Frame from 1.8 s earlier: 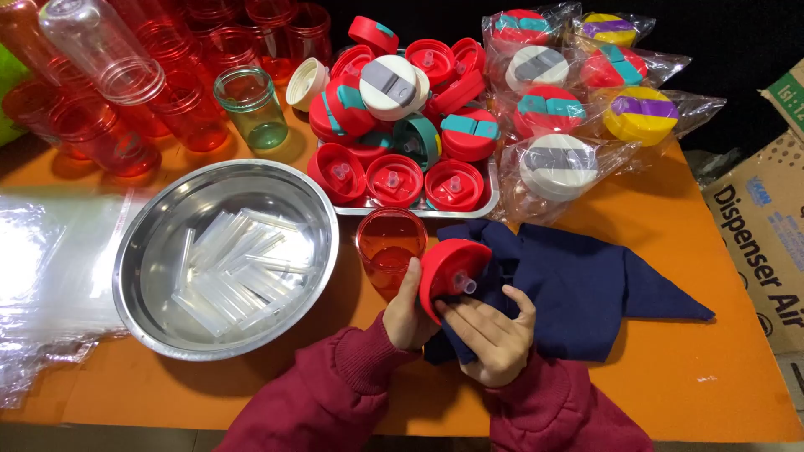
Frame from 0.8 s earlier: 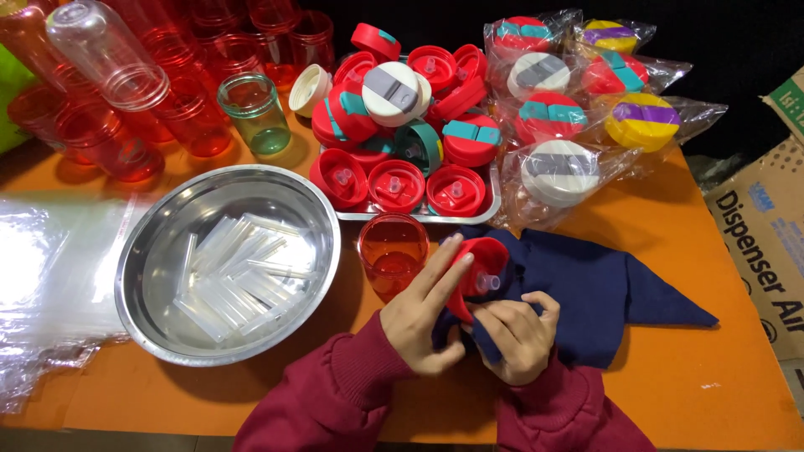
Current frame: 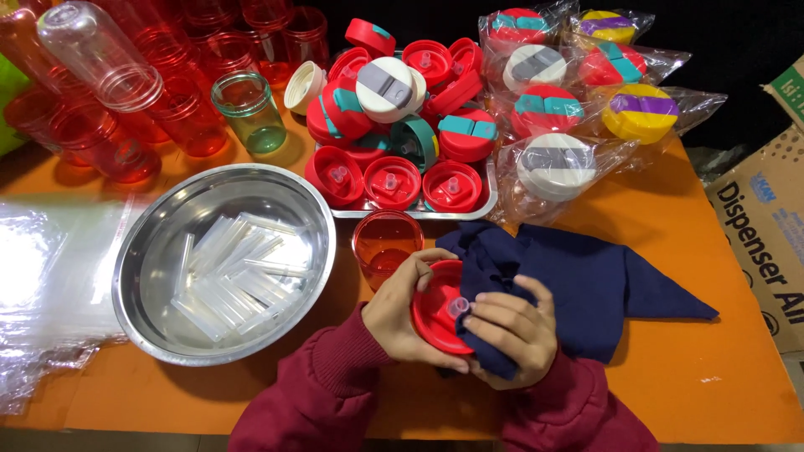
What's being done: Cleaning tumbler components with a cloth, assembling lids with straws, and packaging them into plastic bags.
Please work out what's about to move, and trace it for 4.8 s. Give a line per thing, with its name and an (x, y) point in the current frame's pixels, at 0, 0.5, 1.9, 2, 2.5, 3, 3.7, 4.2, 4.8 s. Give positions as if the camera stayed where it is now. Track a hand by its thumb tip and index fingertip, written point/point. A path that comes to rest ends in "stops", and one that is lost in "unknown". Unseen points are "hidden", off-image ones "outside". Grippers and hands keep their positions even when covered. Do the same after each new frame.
red lid with teal flip tab: (447, 306) (451, 310) (455, 307) (450, 305) (436, 298) (454, 304) (461, 290) (454, 269) (439, 273)
navy blue cloth: (568, 291) (571, 290) (570, 289) (569, 288) (566, 289) (552, 283) (623, 300) (621, 299) (623, 312)
left hand: (459, 373)/(427, 292) (458, 372)/(437, 270) (426, 277)/(467, 259) (415, 269)/(464, 259) (405, 261)/(455, 250) (467, 326)/(465, 259) (479, 322)/(482, 272) (475, 303)/(484, 265) (325, 274)/(313, 250)
right hand: (466, 360)/(465, 323) (462, 361)/(473, 318) (471, 372)/(473, 318) (506, 335)/(500, 312) (480, 345)/(454, 314) (599, 251)/(585, 238) (561, 274)/(561, 256) (507, 273)/(513, 258) (433, 253)/(434, 234)

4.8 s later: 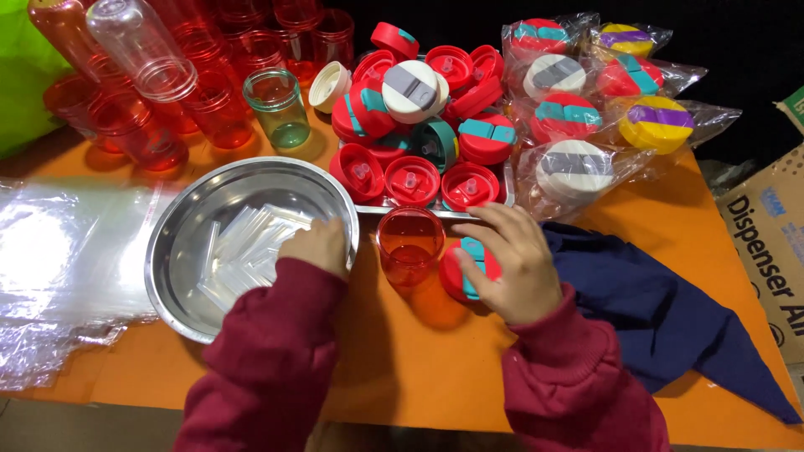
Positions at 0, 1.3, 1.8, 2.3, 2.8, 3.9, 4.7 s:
navy blue cloth: (641, 311) (639, 304) (646, 309) (630, 303) stops
clear plastic straw: hidden (508, 230) (520, 251) (514, 245) (512, 254) (507, 274) (510, 263)
left hand: (342, 266)/(332, 242) (488, 257)/(472, 249) (497, 274)/(488, 269) (493, 282)/(489, 272) (513, 301)/(501, 288) (499, 278)/(500, 261) (502, 281)/(500, 271)
right hand: (455, 247)/(457, 229) (534, 240)/(532, 240) (540, 243)/(553, 239) (533, 252)/(522, 232) (530, 235)/(517, 265) (524, 247)/(535, 288) (537, 239)/(513, 235)

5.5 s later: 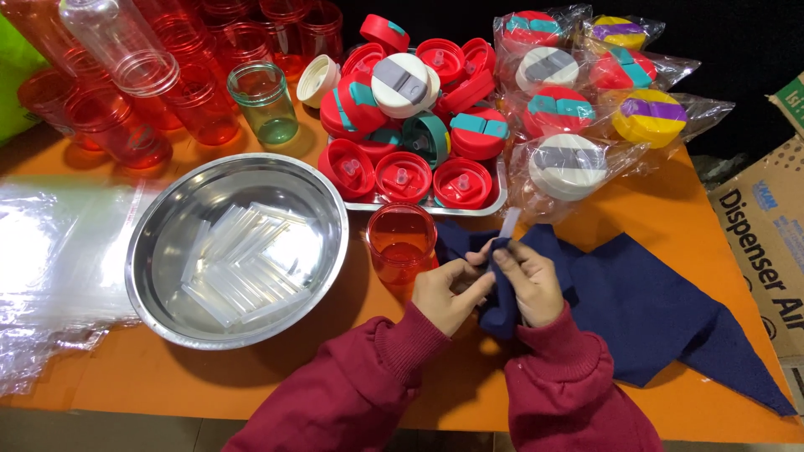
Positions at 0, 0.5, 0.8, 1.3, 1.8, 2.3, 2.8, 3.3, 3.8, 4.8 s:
red lid with teal flip tab: (464, 255) (464, 255) (464, 255) (464, 255) (464, 255) (464, 255) (470, 264) (484, 264) (480, 270) (475, 272)
navy blue cloth: (618, 301) (621, 302) (622, 299) (624, 296) (657, 313) stops
clear plastic straw: (501, 242) (482, 268) (465, 267) (476, 262) (463, 272) (481, 268) (549, 243) (555, 257) (508, 266) (498, 267)
left hand: (493, 278)/(483, 282) (475, 266)/(493, 249) (479, 266)/(486, 257) (475, 269)/(479, 262) (478, 269)/(482, 262) (490, 271)/(494, 257) (487, 305)/(484, 251) (457, 240)/(473, 249) (452, 250)/(463, 264) (455, 246)/(463, 260)
right hand: (497, 249)/(484, 253) (491, 272)/(490, 296) (485, 282)/(484, 298) (586, 227)/(610, 211) (576, 281)/(600, 259) (497, 280)/(492, 243) (547, 242)/(553, 225) (576, 250)/(554, 247) (514, 255)/(503, 260) (498, 254)/(500, 267)

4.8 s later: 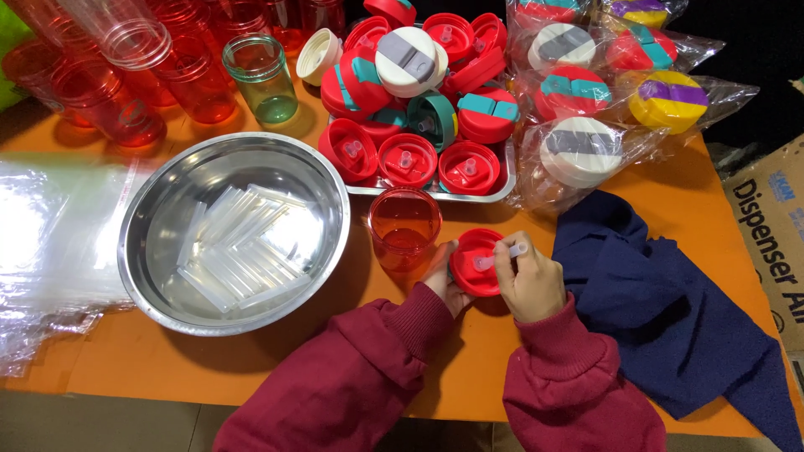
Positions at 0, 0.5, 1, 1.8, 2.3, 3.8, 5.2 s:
red lid with teal flip tab: (481, 262) (478, 261) (477, 261) (489, 245) (509, 260) (588, 229) (503, 252)
translucent red tumbler: (403, 231) (403, 231) (403, 231) (403, 231) (403, 231) (461, 245) (465, 272)
clear plastic straw: (502, 256) (493, 250) (494, 249) (528, 285) (524, 309) (528, 228) hidden
left hand: (459, 234)/(466, 248) (459, 231)/(467, 246) (461, 231)/(468, 245) (480, 270)/(472, 227) (522, 295)/(484, 218) (481, 273)/(438, 205) (501, 302)/(471, 231)
right hand: (502, 244)/(504, 256) (487, 241)/(493, 248) (488, 241)/(492, 247) (620, 247)/(539, 200) (524, 278)/(519, 214) (610, 258)/(592, 210) (491, 289)/(519, 229)

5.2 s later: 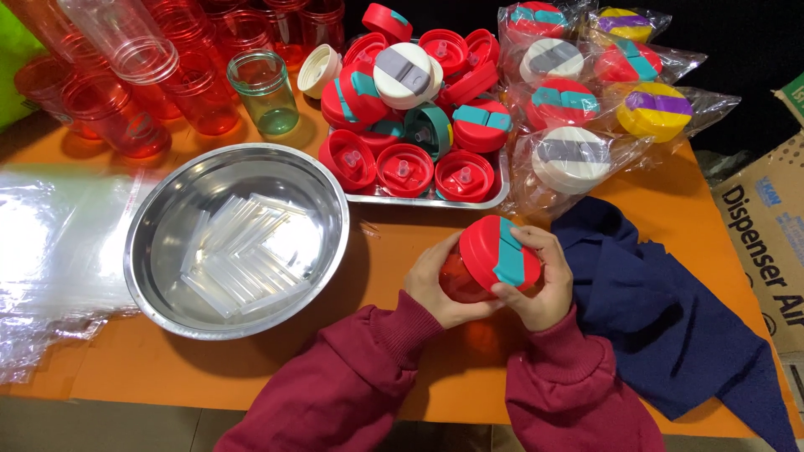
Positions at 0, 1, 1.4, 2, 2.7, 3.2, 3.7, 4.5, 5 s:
red lid with teal flip tab: (500, 255) (489, 249) (499, 261) (496, 264) (497, 262) (485, 257) (460, 231) (459, 222) (456, 224)
translucent red tumbler: (465, 276) (461, 278) (470, 293) (471, 304) (470, 298) (459, 290) (445, 267) (441, 259) (445, 256)
left hand: (500, 305)/(469, 237) (502, 299)/(469, 235) (502, 314)/(488, 258) (496, 321)/(488, 262) (502, 319)/(487, 256) (500, 306)/(472, 243) (481, 276)/(442, 209) (444, 279)/(401, 199) (293, 228)/(252, 177)
right hand: (490, 293)/(516, 234) (532, 287)/(527, 235) (531, 288)/(513, 226) (528, 299)/(516, 220) (520, 295)/(528, 218) (491, 300)/(517, 229) (460, 284)/(507, 221) (455, 257)/(473, 225) (304, 215)/(309, 182)

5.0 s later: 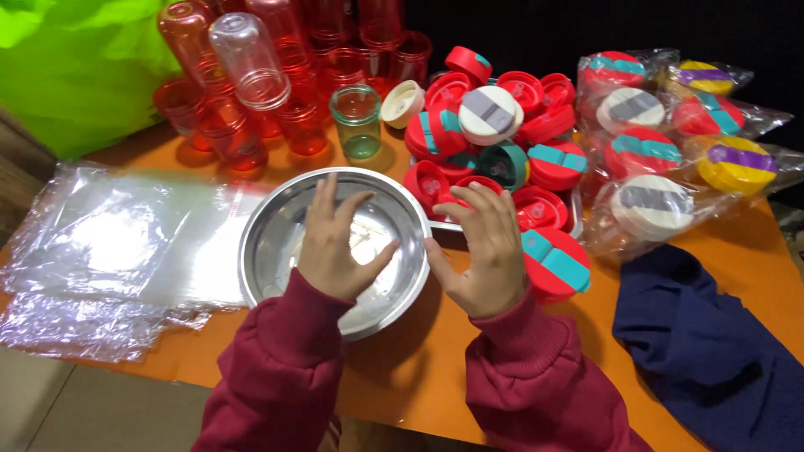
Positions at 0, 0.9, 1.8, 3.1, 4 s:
clear plastic bag: hidden (149, 219) (384, 235) (525, 280) (524, 269)
clear plastic bag: hidden hidden (265, 214) (297, 216) (440, 142)
left hand: (399, 245)/(371, 195) (290, 169)/(260, 214) (447, 250)/(448, 234) (416, 263)/(397, 236) (430, 251)/(444, 241)
right hand: (425, 238)/(437, 209) (376, 235)/(391, 212) (451, 213)/(432, 183) (641, 223)/(631, 231) (573, 218)/(613, 172)

